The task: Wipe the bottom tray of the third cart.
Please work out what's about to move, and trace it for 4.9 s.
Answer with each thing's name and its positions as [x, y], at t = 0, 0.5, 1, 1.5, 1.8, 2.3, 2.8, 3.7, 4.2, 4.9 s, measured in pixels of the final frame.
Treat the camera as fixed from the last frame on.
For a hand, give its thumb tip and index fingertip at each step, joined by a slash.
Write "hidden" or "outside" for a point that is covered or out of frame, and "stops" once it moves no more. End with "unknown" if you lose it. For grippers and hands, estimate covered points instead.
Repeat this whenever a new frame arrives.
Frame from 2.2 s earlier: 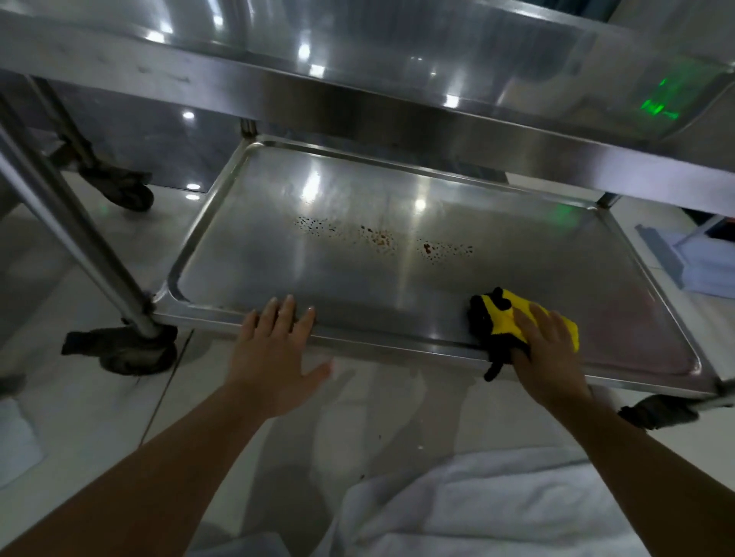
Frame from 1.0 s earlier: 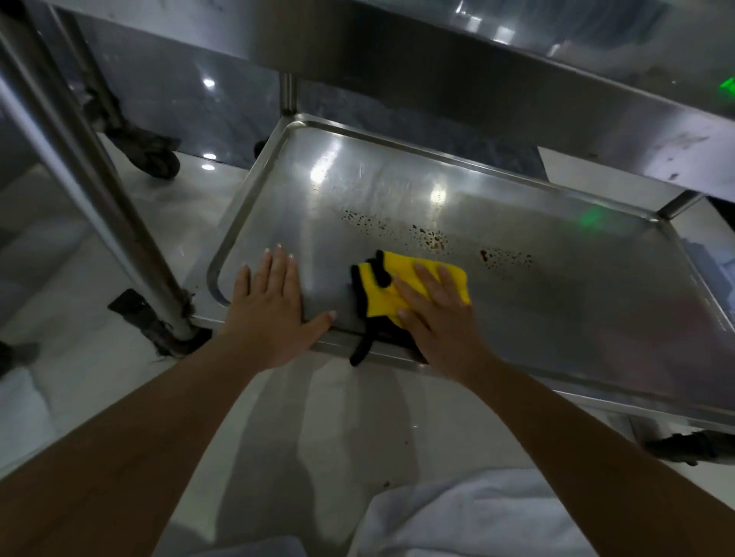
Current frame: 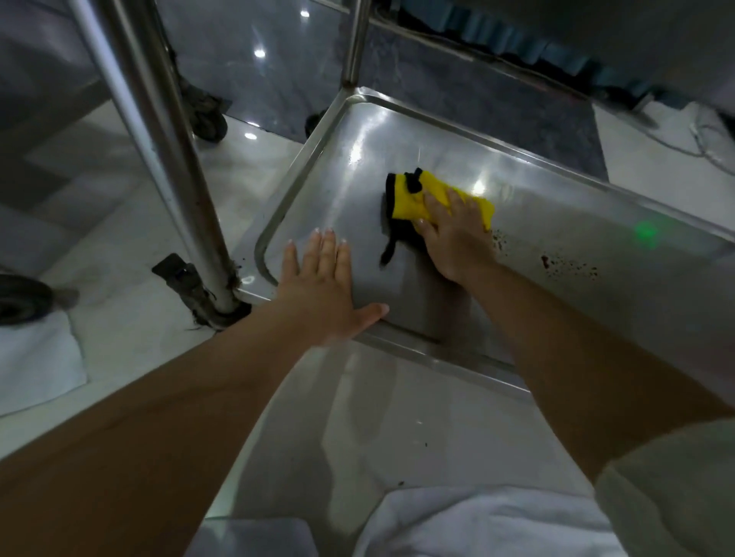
yellow cleaning cloth with black trim: [436, 207] [493, 327] [463, 215] [541, 302] [538, 323] [610, 264] [574, 348] [443, 262] [504, 202] [524, 214]
left hand: [383, 302]/[345, 235] [404, 286]/[362, 245] [419, 294]/[403, 245] [431, 282]/[398, 247] [458, 302]/[427, 260] [477, 304]/[434, 253] [465, 311]/[428, 259] [400, 277]/[373, 242] [403, 268]/[372, 228] [416, 283]/[397, 241]
right hand: [420, 220]/[427, 191] [485, 350]/[482, 310] [441, 223]/[450, 193] [522, 321]/[533, 286] [524, 344]/[528, 305] [601, 271]/[613, 248] [553, 374]/[557, 334] [423, 294]/[423, 256] [485, 212]/[495, 184] [516, 233]/[518, 201]

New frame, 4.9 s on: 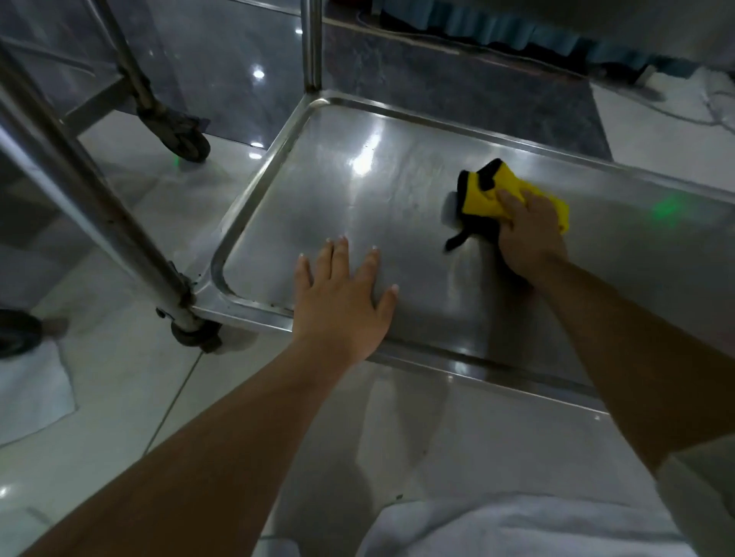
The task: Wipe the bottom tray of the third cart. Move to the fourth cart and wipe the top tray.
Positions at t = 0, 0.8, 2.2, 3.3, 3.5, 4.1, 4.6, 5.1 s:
yellow cleaning cloth with black trim: [510, 202] [614, 348] outside outside [686, 388] [521, 417] hidden hidden
left hand: [391, 285]/[372, 243] [400, 300]/[372, 282] [593, 372]/[548, 310] [581, 369]/[547, 310] [570, 365]/[543, 315] [468, 461]/[440, 346] unknown
right hand: [504, 224]/[503, 190] [589, 380]/[592, 331] outside [725, 377]/outside [645, 415]/[643, 378] [508, 467]/[486, 401] unknown

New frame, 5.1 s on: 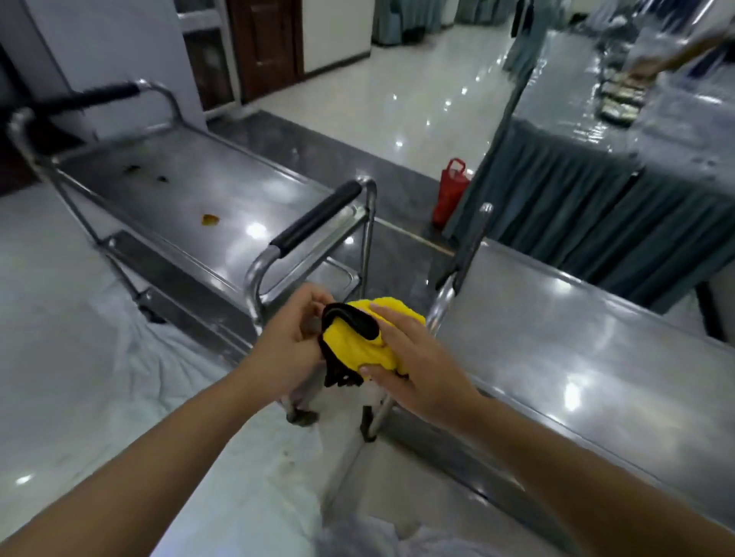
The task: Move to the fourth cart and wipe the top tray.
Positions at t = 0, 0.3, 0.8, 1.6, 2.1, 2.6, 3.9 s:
yellow cleaning cloth with black trim: [367, 338] [300, 264] [226, 202] [203, 228] [227, 248] [248, 232] [291, 222]
left hand: [335, 345]/[339, 315] [261, 232]/[261, 239] [184, 195]/[203, 174] [176, 211]/[177, 209] [203, 238]/[215, 233] [184, 262]/[193, 239] [178, 238]/[186, 191]
right hand: [363, 363]/[363, 307] [300, 287]/[284, 227] [243, 191]/[236, 163] [213, 221]/[233, 212] [234, 257]/[234, 237] [238, 240]/[246, 222] [283, 234]/[293, 214]

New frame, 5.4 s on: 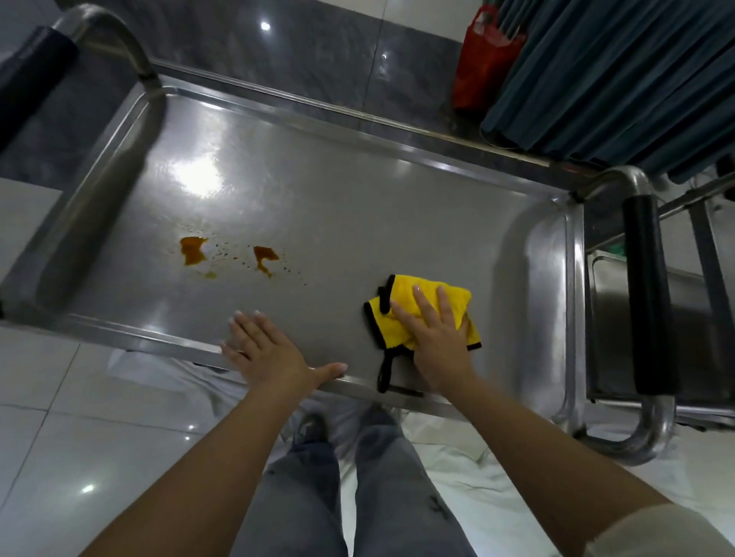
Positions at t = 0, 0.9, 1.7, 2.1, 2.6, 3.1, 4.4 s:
yellow cleaning cloth with black trim: [421, 314] [388, 173] [355, 328] [309, 337] [297, 213] [296, 153] [192, 253]
left hand: [350, 355]/[248, 313] [345, 357]/[251, 309] [263, 348]/[199, 298] [169, 322]/[100, 266] [169, 315]/[93, 261] [174, 315]/[97, 261] [104, 276]/[92, 238]
right hand: [423, 338]/[391, 299] [377, 187]/[361, 160] [336, 363]/[328, 316] [294, 368]/[278, 328] [284, 232]/[268, 197] [294, 175]/[263, 148] [179, 284]/[161, 255]

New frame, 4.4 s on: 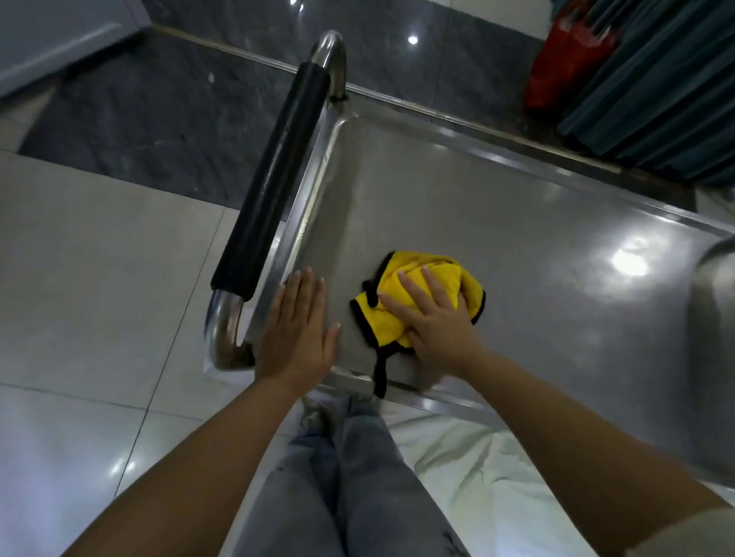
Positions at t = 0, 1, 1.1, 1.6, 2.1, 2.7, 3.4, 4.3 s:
yellow cleaning cloth with black trim: [418, 299] [389, 230] [393, 265] [386, 281] [339, 266] [370, 147] [454, 276] [394, 168]
left hand: [337, 322]/[316, 279] [336, 320]/[314, 279] [335, 321]/[316, 279] [296, 302]/[307, 258] [283, 277]/[284, 239] [283, 276]/[282, 249] [281, 313]/[290, 268] [374, 353]/[329, 265]
right hand: [407, 330]/[382, 298] [370, 262]/[355, 226] [375, 298]/[358, 263] [358, 314]/[344, 271] [307, 307]/[295, 268] [332, 172]/[334, 136] [417, 298]/[426, 255] [358, 190]/[359, 151]

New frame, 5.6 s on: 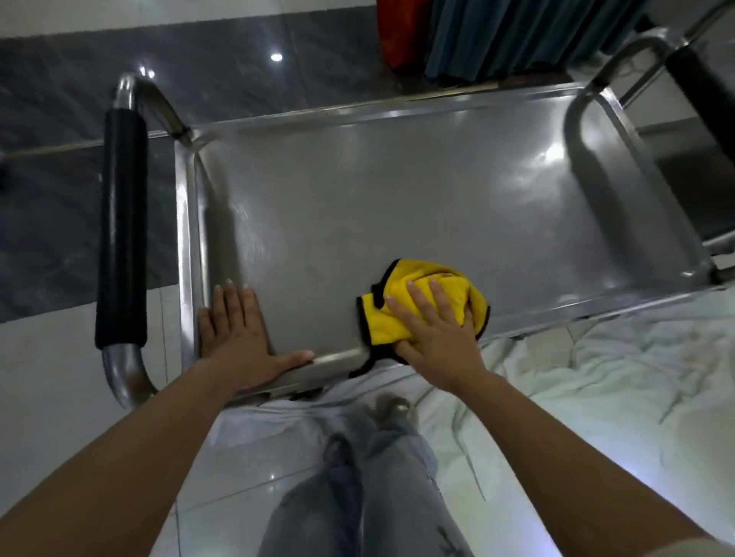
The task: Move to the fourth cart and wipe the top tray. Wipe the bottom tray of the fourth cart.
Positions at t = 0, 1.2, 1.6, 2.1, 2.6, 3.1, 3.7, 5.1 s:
yellow cleaning cloth with black trim: [424, 307] [561, 394] [483, 336] [508, 325] [463, 315] [495, 276] [542, 290] [418, 335]
left hand: [314, 350]/[240, 282] [439, 435]/[414, 393] [433, 355]/[402, 331] [428, 353]/[410, 319] [427, 350]/[405, 315] [426, 345]/[404, 314] [428, 345]/[406, 314] [321, 359]/[290, 343]
right hand: [397, 340]/[392, 295] [569, 404]/[542, 375] [479, 351]/[470, 324] [490, 327]/[492, 306] [449, 323]/[446, 300] [473, 275]/[478, 256] [518, 288]/[524, 268] [402, 346]/[397, 325]

